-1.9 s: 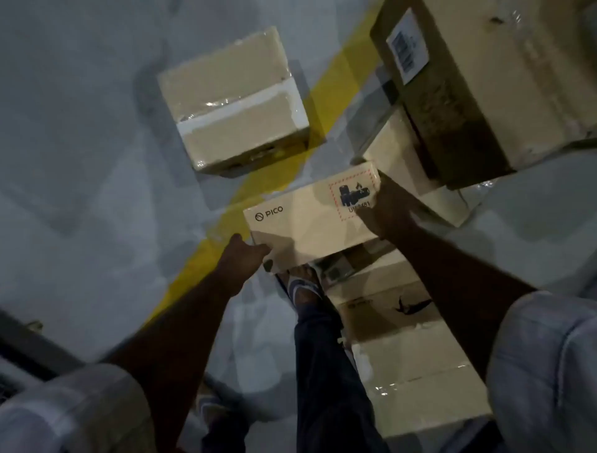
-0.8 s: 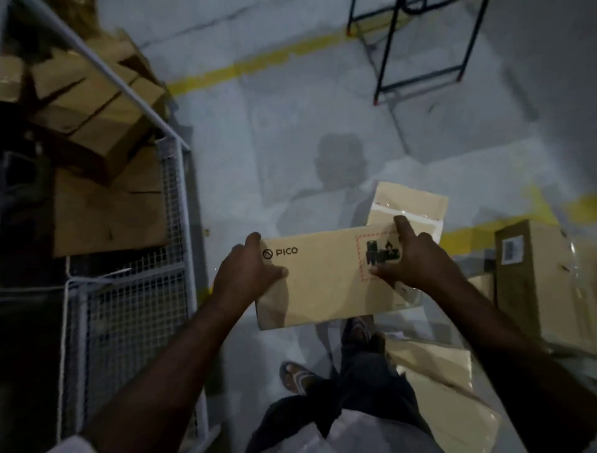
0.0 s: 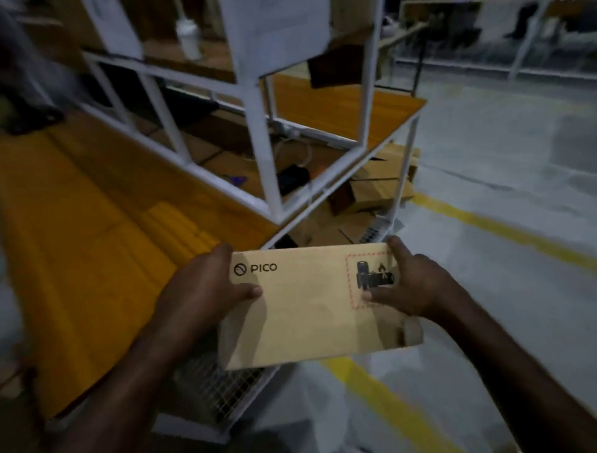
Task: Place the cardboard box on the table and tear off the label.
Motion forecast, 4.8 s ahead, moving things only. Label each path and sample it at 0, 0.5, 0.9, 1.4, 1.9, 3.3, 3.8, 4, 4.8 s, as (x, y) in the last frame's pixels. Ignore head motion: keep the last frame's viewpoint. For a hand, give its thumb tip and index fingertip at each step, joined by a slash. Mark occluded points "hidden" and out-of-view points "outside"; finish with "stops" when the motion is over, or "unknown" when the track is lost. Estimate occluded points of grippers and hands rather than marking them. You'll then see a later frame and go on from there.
PICO cardboard box with pale tape: (319, 305) (201, 265) (172, 280) (170, 275) (150, 232) (107, 231) (100, 218) (104, 202) (113, 203)
white barcode label 50-9: hidden hidden hidden hidden hidden hidden hidden (86, 141) (104, 155)
left hand: (263, 287)/(236, 258) (87, 274)/(12, 233) (132, 363)/(87, 361) (96, 301)/(75, 310) (138, 253)/(65, 261) outside outside (0, 248)/(23, 260) (86, 153)/(87, 154)
right hand: (365, 296)/(386, 237) (260, 219)/(260, 141) (253, 267)/(249, 239) (224, 224)/(222, 212) (189, 171)/(193, 177) (133, 188)/(139, 172) (130, 146)/(131, 145) (127, 127)/(126, 129) (108, 130)/(117, 141)

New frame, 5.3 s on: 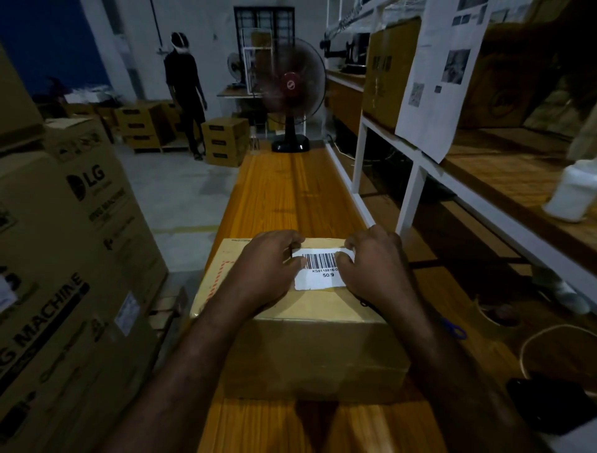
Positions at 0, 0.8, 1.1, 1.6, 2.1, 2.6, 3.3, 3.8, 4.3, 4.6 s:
PICO cardboard box with pale tape: (303, 322) (303, 322) (303, 322) (303, 322) (303, 322) (303, 322) (303, 322) (303, 322) (311, 323) (319, 326)
white barcode label 50-9: (323, 268) (322, 267) (323, 267) (322, 267) (325, 265) (327, 265) (329, 268) (337, 248) (247, 216) (261, 222)
left hand: (304, 254)/(303, 234) (301, 247)/(307, 242) (303, 249)/(310, 237) (305, 252)/(314, 231) (307, 260)/(309, 227) (309, 259)/(311, 244) (314, 264)/(317, 246) (314, 258)/(319, 246) (226, 216)/(235, 224) (237, 221)/(241, 223)
right hand: (338, 248)/(346, 241) (338, 249)/(345, 235) (338, 250)/(344, 238) (343, 250)/(344, 243) (353, 243)/(351, 239) (349, 238)/(356, 220) (344, 249)/(346, 245) (358, 227)/(363, 220) (269, 312)/(293, 285) (277, 276)/(308, 248)

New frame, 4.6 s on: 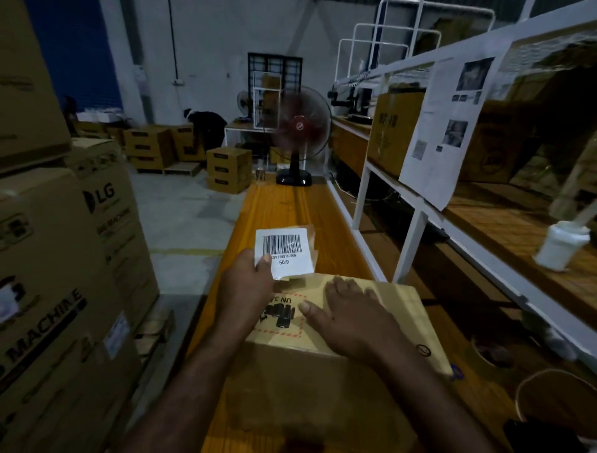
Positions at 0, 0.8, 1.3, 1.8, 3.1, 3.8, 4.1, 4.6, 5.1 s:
PICO cardboard box with pale tape: (331, 355) (323, 360) (326, 365) (332, 371) (333, 406) (317, 294) (310, 319) (311, 286) (309, 255)
white barcode label 50-9: (285, 252) (293, 261) (293, 263) (289, 261) (295, 261) (234, 234) (212, 267) (251, 312) (254, 320)
left hand: (264, 249)/(265, 252) (272, 256)/(272, 260) (272, 256)/(272, 259) (270, 258)/(269, 261) (266, 260)/(266, 265) (221, 242)/(223, 247) (208, 273)/(205, 267) (240, 307)/(247, 305) (245, 310)/(248, 311)
right hand: (302, 303)/(324, 279) (331, 297)/(348, 315) (304, 301)/(323, 315) (297, 331)/(313, 327) (296, 414)/(323, 334) (311, 360)/(308, 321) (300, 336)/(305, 279) (311, 313)/(305, 289) (310, 267)/(303, 256)

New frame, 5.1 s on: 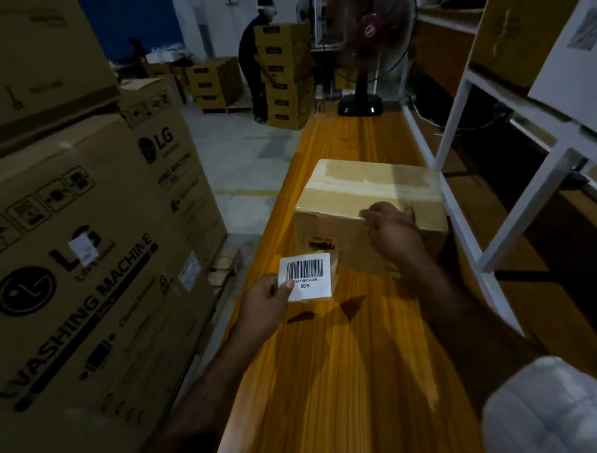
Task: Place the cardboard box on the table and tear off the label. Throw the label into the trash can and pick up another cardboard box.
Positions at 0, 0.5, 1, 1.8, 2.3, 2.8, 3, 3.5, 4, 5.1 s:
PICO cardboard box with pale tape: (370, 215) (376, 202) stops
white barcode label 50-9: (306, 276) (267, 305) outside outside outside outside stops
left hand: (288, 280)/(293, 280) (242, 315)/(245, 308) outside outside outside outside outside outside unknown
right hand: (372, 229)/(363, 214) (278, 291)/(277, 294) outside outside outside outside outside outside unknown

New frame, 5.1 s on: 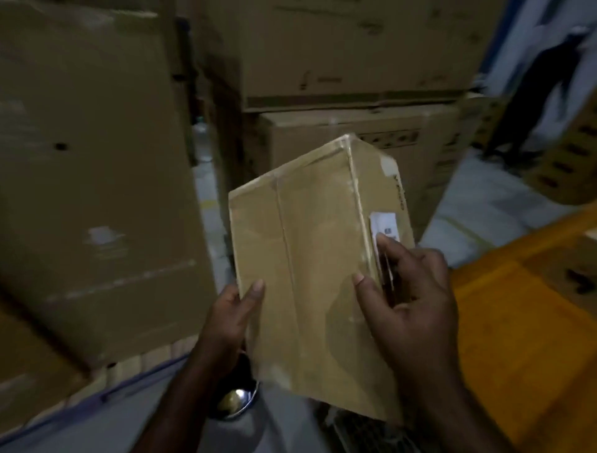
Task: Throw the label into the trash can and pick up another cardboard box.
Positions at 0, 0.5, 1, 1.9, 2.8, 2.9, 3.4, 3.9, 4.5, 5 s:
worn PICO cardboard box with clear tape: (322, 276) (564, 297) (542, 313) outside stops
white barcode label 50-39: (385, 238) outside (539, 271) outside outside outside outside outside stops
left hand: (263, 278)/(264, 279) (452, 324)/(453, 334) (505, 288)/(509, 280) outside outside outside outside outside outside outside
right hand: (358, 275)/(377, 235) outside (529, 311)/(532, 276) outside outside outside outside outside outside outside

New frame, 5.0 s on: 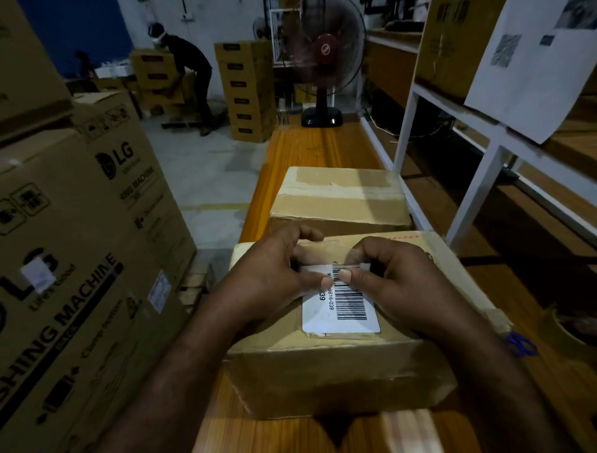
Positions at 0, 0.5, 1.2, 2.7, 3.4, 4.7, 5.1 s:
white barcode label 50-39: (340, 299) (338, 298) (340, 296) (311, 217) (317, 224) (303, 214) (301, 213)
left hand: (332, 279)/(327, 235) (330, 280)/(322, 247) (327, 307)/(332, 270) (303, 228)/(304, 222) (305, 229)/(305, 225) (291, 228)/(293, 224) (290, 229)/(291, 225)
right hand: (343, 267)/(347, 271) (328, 287)/(335, 272) (337, 295)/(331, 276) (268, 313)/(296, 267) (253, 363)/(315, 325) (273, 374)/(330, 278) (229, 382)/(277, 289)

